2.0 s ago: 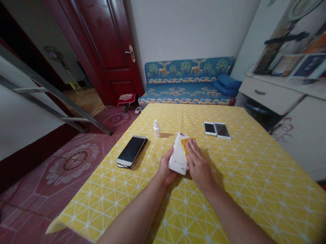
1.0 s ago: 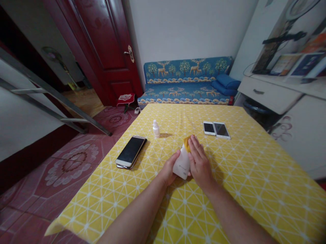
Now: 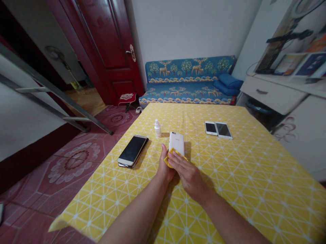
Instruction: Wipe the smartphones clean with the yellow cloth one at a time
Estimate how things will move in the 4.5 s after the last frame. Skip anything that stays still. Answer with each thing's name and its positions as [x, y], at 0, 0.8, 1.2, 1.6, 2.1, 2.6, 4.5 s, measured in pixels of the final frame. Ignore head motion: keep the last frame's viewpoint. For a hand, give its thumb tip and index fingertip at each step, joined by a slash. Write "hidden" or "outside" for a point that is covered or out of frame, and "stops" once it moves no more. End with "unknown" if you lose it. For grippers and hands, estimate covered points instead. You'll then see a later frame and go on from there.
white smartphone: [176, 148] [172, 147] [184, 155] [189, 163] [193, 170] [186, 156] hidden
yellow cloth: [170, 158] [177, 156] [189, 147] [201, 147] [201, 149] [201, 152] [202, 150]
left hand: [163, 144]/[180, 147] [167, 145]/[175, 144] [178, 148]/[183, 152] [185, 153]/[188, 160] [189, 159]/[191, 167] [182, 150]/[187, 154] [184, 149]/[191, 148]
right hand: [180, 168]/[166, 159] [188, 166]/[177, 155] [196, 156]/[190, 145] [205, 152]/[199, 144] [205, 153]/[198, 146] [204, 149]/[202, 143] unknown

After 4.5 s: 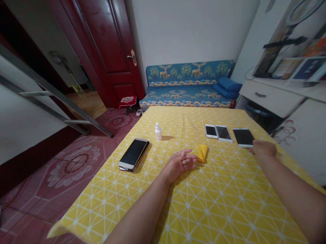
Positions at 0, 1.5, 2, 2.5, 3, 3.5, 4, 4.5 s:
gold smartphone: [134, 153] [134, 153] [134, 153] [134, 153] [136, 151] [136, 149] [149, 148] [176, 157]
left hand: [185, 153]/[191, 151] [187, 154]/[192, 153] [187, 154]/[192, 153] [190, 156]/[192, 153] [146, 148]/[136, 139] [143, 151]/[129, 139] [147, 143]/[144, 143] [171, 152]/[177, 151]

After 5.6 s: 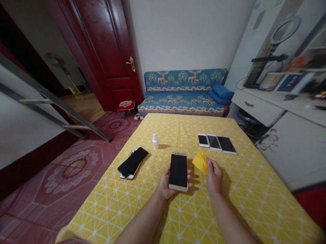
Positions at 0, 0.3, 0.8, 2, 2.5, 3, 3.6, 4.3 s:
yellow cloth: [200, 162] [206, 161] [194, 162] [185, 159] [189, 158] [178, 165] [174, 187] [180, 164]
right hand: [208, 161]/[206, 159] [206, 162]/[207, 158] [195, 165]/[190, 157] [192, 166]/[181, 155] [195, 165]/[186, 153] [185, 168]/[174, 163] [179, 191]/[170, 189] [188, 168]/[178, 166]

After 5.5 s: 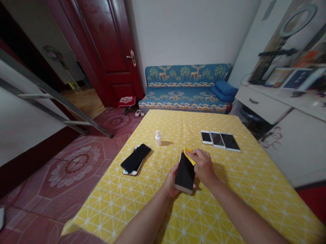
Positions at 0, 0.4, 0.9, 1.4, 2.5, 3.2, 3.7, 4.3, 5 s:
yellow cloth: [189, 156] [186, 174] [185, 175] [190, 164] [184, 163] [190, 159] [185, 184] [187, 186] [194, 156]
gold smartphone: [185, 172] [185, 171] [185, 171] [184, 170] [185, 171] [184, 171] [182, 167] [181, 166] [185, 171]
left hand: [180, 163]/[190, 167] [178, 162]/[189, 166] [179, 163]/[191, 167] [177, 162]/[188, 165] [178, 162]/[186, 166] [178, 162]/[189, 165] [176, 161]/[189, 164] [174, 160]/[186, 161] [178, 162]/[191, 165]
right hand: [196, 160]/[185, 154] [193, 176]/[182, 174] [191, 179]/[183, 177] [195, 167]/[187, 164] [189, 165]/[181, 163] [197, 163]/[187, 160] [192, 187]/[181, 185] [197, 190]/[184, 188] [202, 161]/[190, 156]

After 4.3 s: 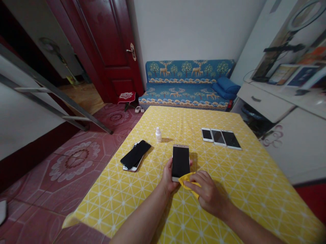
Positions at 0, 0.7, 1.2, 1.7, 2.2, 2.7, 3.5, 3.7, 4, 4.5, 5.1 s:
yellow cloth: [187, 182] [195, 153] [188, 175] [185, 179] [191, 151] [178, 178] [176, 186] [184, 180] [202, 177] [197, 166] [192, 177]
gold smartphone: [181, 163] [185, 167] [184, 166] [184, 166] [185, 168] [184, 164] [180, 163] [179, 162] [184, 165] stops
left hand: [174, 157]/[187, 158] [178, 159]/[191, 162] [177, 158]/[190, 162] [178, 159]/[189, 163] [179, 160]/[189, 163] [175, 158]/[186, 165] [173, 157]/[189, 162] [172, 157]/[187, 159] [177, 159]/[185, 162] [182, 161]/[187, 164] [181, 161]/[186, 165]
right hand: [197, 186]/[184, 185] [203, 158]/[191, 153] [197, 177]/[185, 176] [193, 180]/[182, 178] [199, 157]/[187, 149] [184, 180]/[174, 176] [182, 187]/[172, 184] [193, 183]/[181, 179] [210, 182]/[196, 170] [202, 167]/[193, 158] [195, 177]/[189, 168]

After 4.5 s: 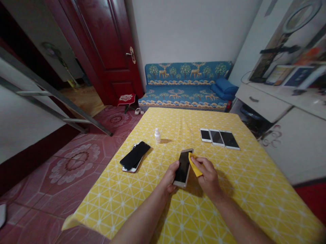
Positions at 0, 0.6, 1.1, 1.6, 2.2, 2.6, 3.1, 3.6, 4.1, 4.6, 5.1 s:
yellow cloth: [195, 165] [190, 176] [198, 157] [198, 157] [196, 158] [198, 162] [191, 160] [174, 184] [187, 160] [174, 181] [178, 182]
gold smartphone: [183, 168] [182, 167] [185, 173] [184, 171] [182, 173] [181, 172] [179, 172] [177, 166] [179, 173] [180, 167] [176, 166]
left hand: [181, 162]/[186, 164] [180, 161]/[184, 165] [185, 165]/[191, 164] [183, 167]/[190, 159] [182, 171]/[192, 168] [180, 167]/[191, 169] [176, 163]/[186, 164] [173, 158]/[185, 158] [176, 160]/[186, 165] [175, 160]/[188, 163] [172, 158]/[184, 157]
right hand: [200, 167]/[191, 158] [193, 177]/[187, 168] [198, 160]/[192, 150] [196, 159]/[192, 151] [195, 159]/[190, 154] [196, 162]/[191, 159] [196, 168]/[187, 153] [181, 185]/[168, 177] [195, 165]/[183, 152] [183, 181]/[170, 173] [185, 183]/[173, 175]

